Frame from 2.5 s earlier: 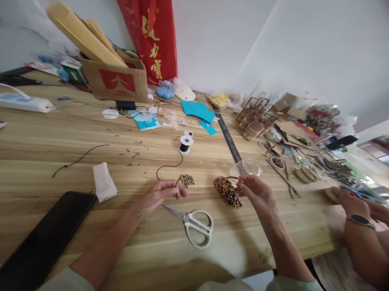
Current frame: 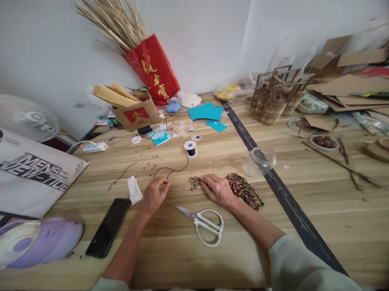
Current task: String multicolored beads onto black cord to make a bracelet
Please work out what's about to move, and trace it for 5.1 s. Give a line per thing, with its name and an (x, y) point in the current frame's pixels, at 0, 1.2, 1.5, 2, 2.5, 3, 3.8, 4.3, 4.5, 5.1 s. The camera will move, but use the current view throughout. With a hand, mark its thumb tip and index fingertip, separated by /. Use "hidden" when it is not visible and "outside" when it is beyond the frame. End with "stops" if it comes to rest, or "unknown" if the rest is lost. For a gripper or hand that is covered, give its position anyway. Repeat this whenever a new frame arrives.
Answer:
white-handled scissors: (202, 222) (202, 222) (202, 222) (202, 222) (202, 222) (202, 222) (197, 222) (202, 227) (202, 233) (201, 243)
small pile of loose multicolored beads: (195, 183) (189, 193) (188, 189) (191, 186) (191, 187) (191, 190) stops
left hand: (171, 183)/(171, 185) (189, 197)/(193, 180) (184, 192)/(191, 181) (186, 191)/(191, 179) (188, 197)/(193, 183) (184, 192)/(192, 182) (165, 177)/(169, 177) (166, 180)/(167, 177) (166, 181)/(167, 180) (166, 178)/(166, 181)
right hand: (203, 184)/(202, 185) (189, 206)/(187, 181) (190, 203)/(188, 180) (194, 190)/(189, 175) (192, 184)/(186, 175) (194, 182)/(186, 176) (192, 218)/(195, 215) (209, 230)/(197, 223) (212, 234)/(196, 225) (190, 211)/(191, 210)

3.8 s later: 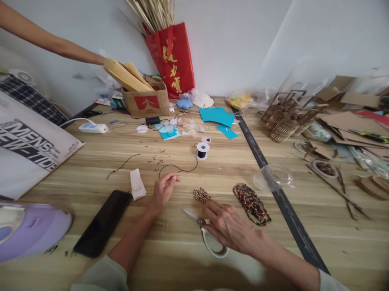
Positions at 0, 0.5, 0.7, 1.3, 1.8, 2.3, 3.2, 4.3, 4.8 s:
white-handled scissors: (205, 229) (210, 235) (211, 242) (209, 251) stops
black cord from the spool: (168, 166) (171, 165) (171, 165) (172, 165) (181, 185) (172, 193) (174, 206) (182, 192) (180, 199)
left hand: (177, 176)/(180, 176) (174, 178)/(175, 175) (173, 179)/(175, 178) (174, 176)/(174, 179) (175, 166)/(172, 169) (140, 218)/(148, 215) (190, 155)/(192, 158) (189, 174)/(186, 177) (187, 181)/(187, 184)
right hand: (205, 225)/(207, 222) (221, 240)/(209, 231) (224, 245)/(208, 234) (203, 217)/(203, 217) (198, 186)/(194, 178) (189, 182)/(185, 179) unknown

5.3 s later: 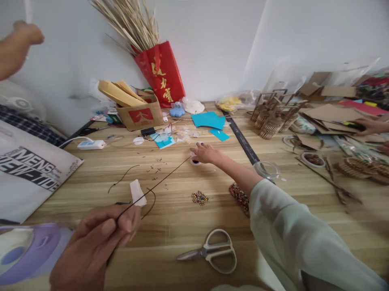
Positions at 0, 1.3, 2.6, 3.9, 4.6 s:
right hand: (192, 157)/(192, 152) (201, 218)/(204, 227) (206, 202)/(208, 203) (204, 209)/(206, 211) (204, 209)/(206, 211)

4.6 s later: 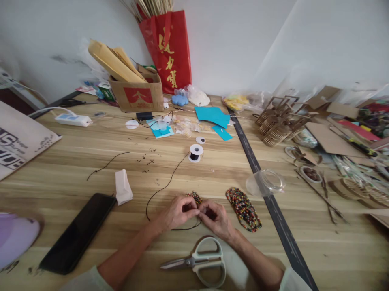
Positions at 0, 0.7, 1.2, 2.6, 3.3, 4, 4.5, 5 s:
black cord from the spool: (147, 206) (147, 206) (148, 207) (156, 197) (167, 221) (157, 196) stops
left hand: (199, 212)/(195, 215) (199, 209)/(197, 209) (200, 208)/(196, 212) (187, 204)/(188, 206) (184, 197)/(185, 201) (185, 202)/(186, 205) (186, 202)/(187, 205) (191, 206)/(190, 205)
right hand: (198, 214)/(200, 216) (199, 213)/(200, 216) (200, 213)/(200, 215) (205, 204)/(203, 205) (206, 204)/(203, 203) (204, 206)/(204, 210) (204, 207)/(203, 211) (204, 209)/(204, 213)

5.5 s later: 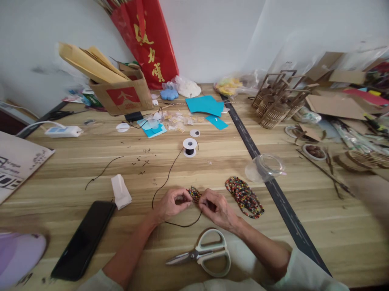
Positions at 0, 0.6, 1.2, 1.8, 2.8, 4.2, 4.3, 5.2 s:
left hand: (191, 204)/(190, 203) (192, 204)/(192, 204) (191, 203)/(191, 201) (194, 205)/(191, 201) (197, 206)/(194, 202) (200, 208)/(198, 208) (200, 209)/(198, 208) (187, 205)/(184, 205)

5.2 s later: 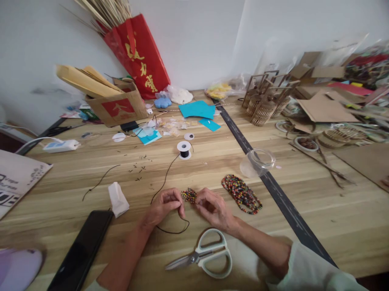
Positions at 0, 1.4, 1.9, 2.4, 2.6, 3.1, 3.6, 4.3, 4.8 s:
black cord from the spool: (152, 202) (150, 207) (150, 206) (149, 208) stops
left hand: (182, 204)/(180, 206) (195, 217)/(189, 214) (194, 208)/(189, 209) stops
right hand: (197, 205)/(196, 207) (195, 213)/(192, 215) (197, 208)/(195, 209) stops

